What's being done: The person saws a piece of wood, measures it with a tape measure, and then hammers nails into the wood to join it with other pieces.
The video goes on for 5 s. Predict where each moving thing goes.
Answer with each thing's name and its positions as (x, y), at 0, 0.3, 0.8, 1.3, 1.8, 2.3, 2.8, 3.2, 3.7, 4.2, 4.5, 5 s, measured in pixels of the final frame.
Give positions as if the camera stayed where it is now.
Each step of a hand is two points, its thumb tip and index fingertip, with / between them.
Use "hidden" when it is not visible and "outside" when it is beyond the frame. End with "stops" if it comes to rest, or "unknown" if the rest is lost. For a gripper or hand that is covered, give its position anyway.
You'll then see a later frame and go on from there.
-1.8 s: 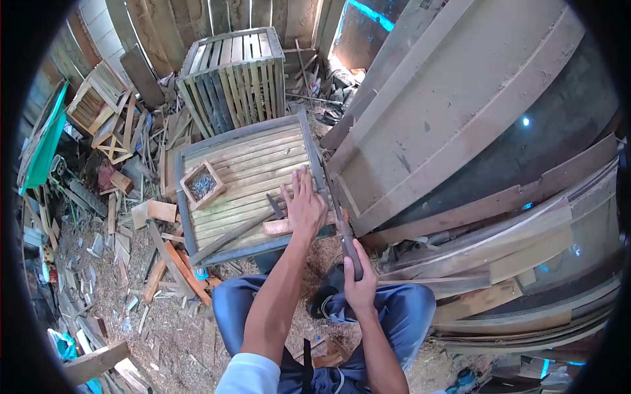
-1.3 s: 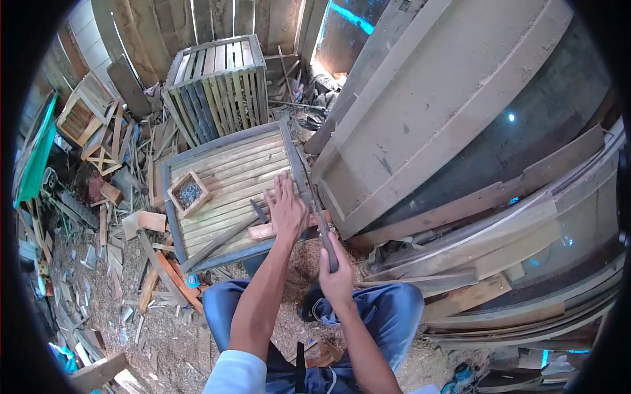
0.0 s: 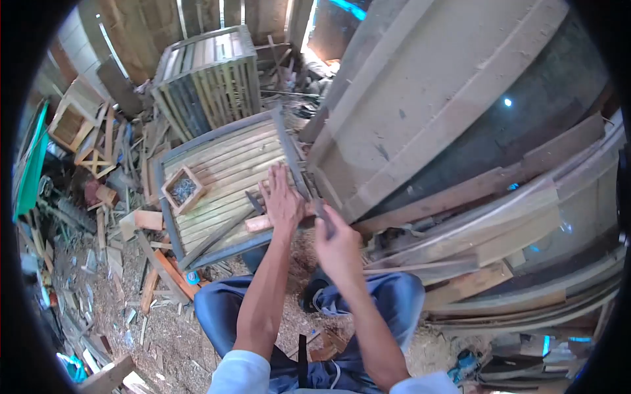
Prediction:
hand saw with dark brown handle: (315, 200) (321, 205) (336, 228) (312, 196) (321, 221) (329, 231) (319, 204) (325, 218) (328, 232) (316, 216) (325, 223) (321, 221)
right hand: (319, 233)/(327, 221) (330, 247)/(338, 228) (351, 263)/(357, 242) (314, 215)/(324, 201) (322, 259)/(332, 242) (348, 263)/(353, 243) (328, 224)/(334, 211) (336, 271)/(342, 257) (346, 273)/(355, 248) (322, 254)/(331, 236) (338, 261)/(346, 240) (341, 256)/(348, 236)

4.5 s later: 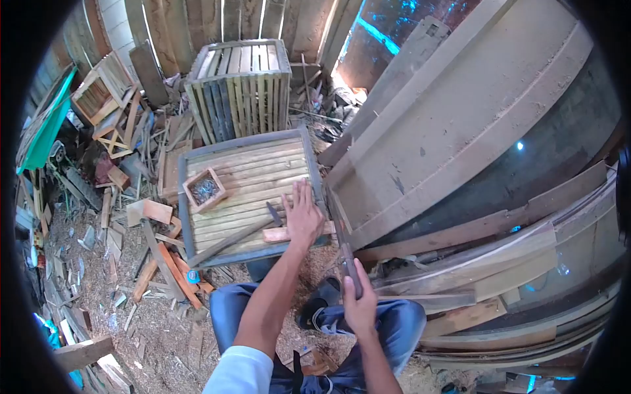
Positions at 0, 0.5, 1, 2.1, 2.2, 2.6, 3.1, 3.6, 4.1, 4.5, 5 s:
hand saw with dark brown handle: (343, 242) (345, 239) (333, 242) (349, 233) (364, 237) (383, 241) (384, 238) (371, 238) (359, 248) stops
short reddish wood piece: (299, 231) (299, 232) (301, 231) (297, 229) (302, 229) (307, 234) (313, 226) (318, 224) (304, 229) stops
left hand: (314, 206)/(307, 184) (313, 206)/(305, 183) (314, 208)/(308, 187) (312, 205)/(310, 188) (313, 205)/(312, 189) (325, 237)/(323, 224) (323, 228)/(325, 220) (323, 209)/(327, 199) (316, 213)/(318, 185) (309, 205)/(300, 183) (312, 205)/(303, 184)
right hand: (350, 279)/(360, 261) (360, 273)/(367, 256) (331, 278)/(343, 263) (357, 266)/(356, 256) (372, 273)/(374, 262) (388, 271)/(388, 259) (388, 270)/(386, 259) (374, 274)/(378, 262) (365, 284)/(373, 267) (362, 283)/(372, 266) (366, 280)/(374, 264)

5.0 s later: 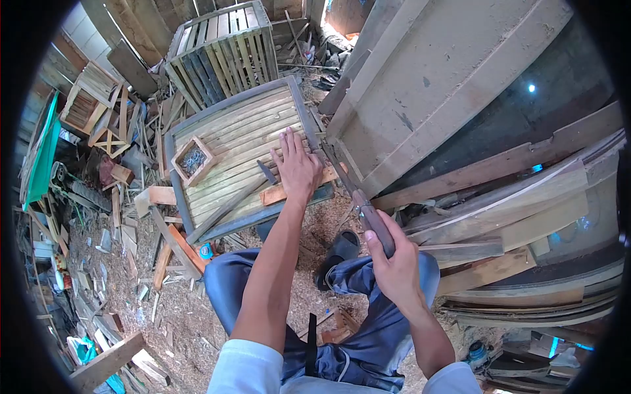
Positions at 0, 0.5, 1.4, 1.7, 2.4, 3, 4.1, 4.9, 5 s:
hand saw with dark brown handle: (356, 195) (349, 188) (350, 180) (353, 169) (363, 173) (353, 175) (341, 180) (342, 182) (343, 185)
left hand: (308, 154)/(295, 133) (309, 158)/(295, 135) (312, 155)/(297, 133) (313, 156)/(307, 145) (320, 183)/(322, 172) (330, 182)/(321, 163) (317, 142)/(303, 127) stops
right hand: (371, 233)/(381, 212) (366, 221)/(376, 194) (375, 217)/(378, 202) (374, 200)/(381, 176) (387, 198)/(381, 207) (373, 198)/(374, 203) (352, 213)/(349, 232) (351, 218)/(353, 236) (352, 220)/(354, 236)

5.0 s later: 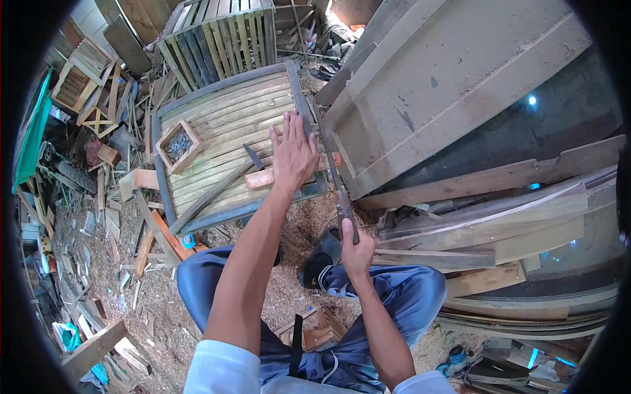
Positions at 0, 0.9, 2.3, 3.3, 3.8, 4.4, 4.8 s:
hand saw with dark brown handle: (337, 183) (352, 201) (344, 200) (340, 206) (348, 197) (357, 191) (359, 195)
right hand: (344, 222)/(344, 238) (368, 249)/(373, 256) (358, 245)/(366, 222) (337, 263)/(347, 264) (348, 239)/(357, 244) (376, 222)/(381, 229) (376, 228)/(381, 229)

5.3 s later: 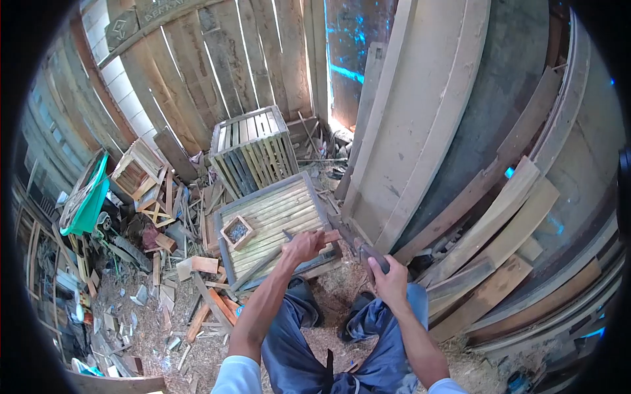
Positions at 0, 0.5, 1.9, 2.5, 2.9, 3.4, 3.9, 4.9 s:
hand saw with dark brown handle: (356, 244) (333, 245) (351, 237) (345, 239) (345, 242) (344, 249) stops
short reddish wood piece: (312, 241) (290, 238) (314, 240) stops
left hand: (323, 245)/(321, 238) (304, 241)/(298, 224) (327, 243)/(324, 230) (327, 245)/(327, 233) (327, 241)/(325, 233) (332, 238)/(325, 234) (333, 235)/(322, 235) (337, 242)/(325, 236)
right hand: (371, 260)/(376, 264) (351, 278)/(360, 278) (358, 265)/(360, 275) (352, 263)/(356, 273) (354, 266)/(360, 279) (353, 275)/(362, 286) (351, 277)/(362, 286) (347, 268)/(357, 282)

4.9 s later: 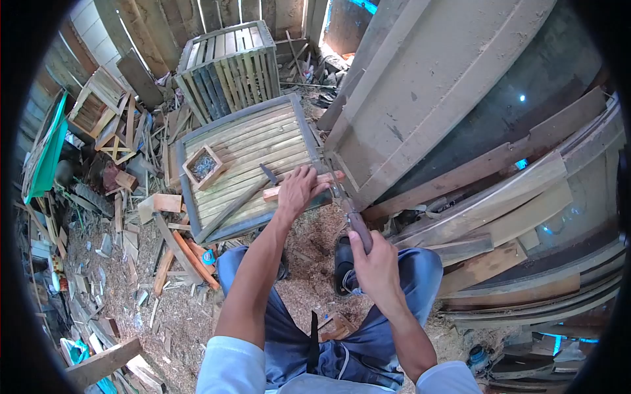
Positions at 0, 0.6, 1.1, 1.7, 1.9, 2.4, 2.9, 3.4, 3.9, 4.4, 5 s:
hand saw with dark brown handle: (345, 202) (353, 209) (355, 225) (344, 199) (343, 191) (337, 186) (343, 186) (349, 209) (348, 197) (344, 212) (358, 213)
right hand: (353, 232)/(362, 249) (364, 231)/(359, 248) (363, 262)/(372, 275) (350, 227)/(361, 245) (348, 217)/(358, 233) (340, 224)/(345, 233) (352, 206)/(361, 224) (358, 242)/(367, 260) (355, 226)/(363, 245) (348, 254)/(358, 258) (375, 244)/(383, 261)

